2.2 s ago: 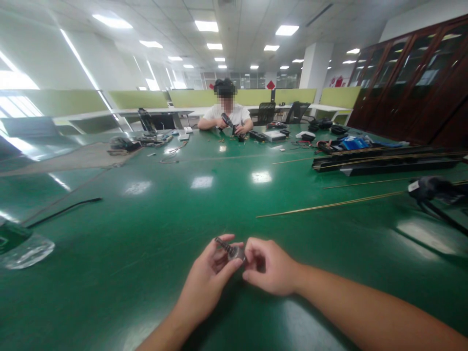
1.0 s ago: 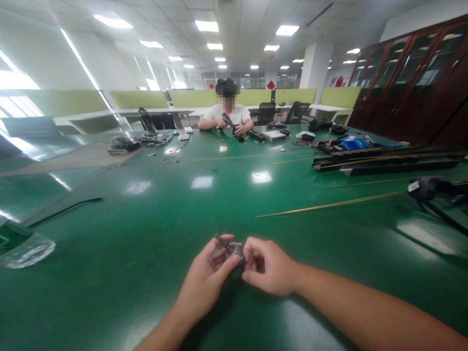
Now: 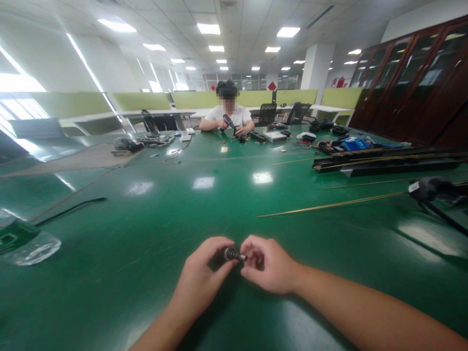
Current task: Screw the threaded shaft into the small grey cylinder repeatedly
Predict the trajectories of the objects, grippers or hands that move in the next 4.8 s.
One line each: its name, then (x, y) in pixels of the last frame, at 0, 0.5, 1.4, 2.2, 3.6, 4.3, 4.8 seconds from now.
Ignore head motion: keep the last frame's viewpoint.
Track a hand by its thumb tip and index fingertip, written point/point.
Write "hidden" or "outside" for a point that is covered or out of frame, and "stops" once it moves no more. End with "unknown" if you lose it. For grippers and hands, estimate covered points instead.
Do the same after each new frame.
left hand: (232, 259)/(234, 248) (235, 262)/(235, 245) (237, 266)/(234, 258) (236, 266)/(233, 259) (233, 263)/(231, 259) (232, 263)/(228, 255) (228, 260)/(224, 252)
right hand: (244, 275)/(241, 260) (244, 267)/(240, 252) (241, 263)/(238, 261) (243, 265)/(240, 263) (241, 266)/(241, 263) (241, 262)/(242, 261) (243, 260)/(244, 259)

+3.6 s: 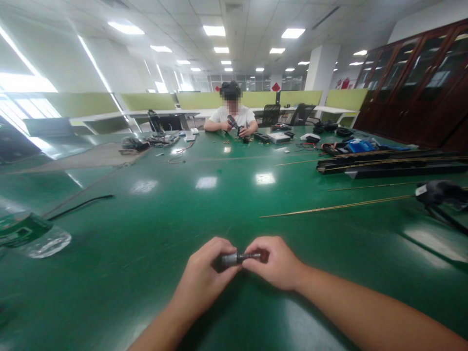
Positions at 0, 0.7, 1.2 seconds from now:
left hand: (238, 261)/(235, 257) (236, 261)/(232, 253) (232, 258)/(228, 251)

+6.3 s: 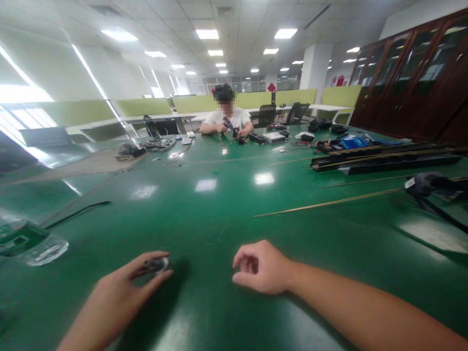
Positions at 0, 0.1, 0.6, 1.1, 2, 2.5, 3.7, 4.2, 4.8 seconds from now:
small grey cylinder with threaded shaft: (156, 264) (198, 256) (224, 261) (221, 256) (225, 258) (226, 253) (230, 262) stops
left hand: (173, 272)/(168, 261) (205, 265)/(205, 250) (230, 264)/(231, 250) (231, 262)/(227, 247) (231, 263)/(231, 248) (231, 261)/(234, 246) (232, 266)/(232, 258) (232, 266)/(231, 259) (228, 266)/(230, 258)
right hand: (233, 284)/(234, 273) (236, 278)/(237, 268) (242, 280)/(242, 271) (240, 281)/(239, 268) (240, 281)/(237, 270) (240, 268)/(236, 258) (243, 269)/(236, 263) (242, 268)/(238, 264) (238, 268)/(237, 263)

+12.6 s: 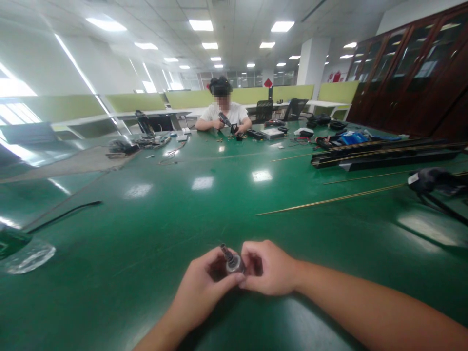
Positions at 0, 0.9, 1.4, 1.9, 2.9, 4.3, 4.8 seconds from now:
small grey cylinder with threaded shaft: (233, 262) (228, 258) (230, 260) (231, 263) (232, 268) (227, 264) (223, 262)
left hand: (243, 275)/(239, 267) (233, 265)/(234, 250) (233, 267)/(236, 253) (233, 268)/(238, 254) (232, 272)/(240, 259) (228, 268)/(232, 257) (223, 267)/(227, 258)
right hand: (239, 290)/(249, 273) (248, 265)/(241, 252) (244, 268)/(239, 255) (240, 268)/(236, 264) (239, 273)/(239, 270) (241, 268)/(242, 265) (241, 267)/(243, 264)

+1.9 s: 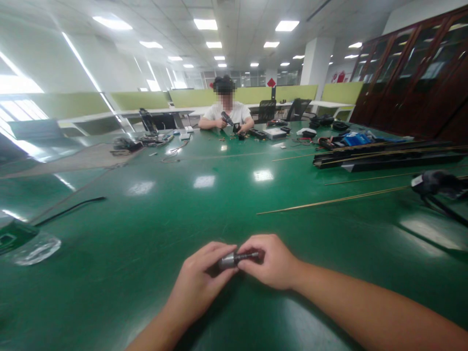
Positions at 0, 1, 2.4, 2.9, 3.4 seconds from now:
small grey cylinder with threaded shaft: (233, 259) (233, 265) (228, 261) (224, 259) (221, 258)
left hand: (234, 265)/(239, 251) (233, 268)/(241, 256) (229, 265)/(234, 254) (224, 264)/(228, 255) (221, 263)/(223, 254)

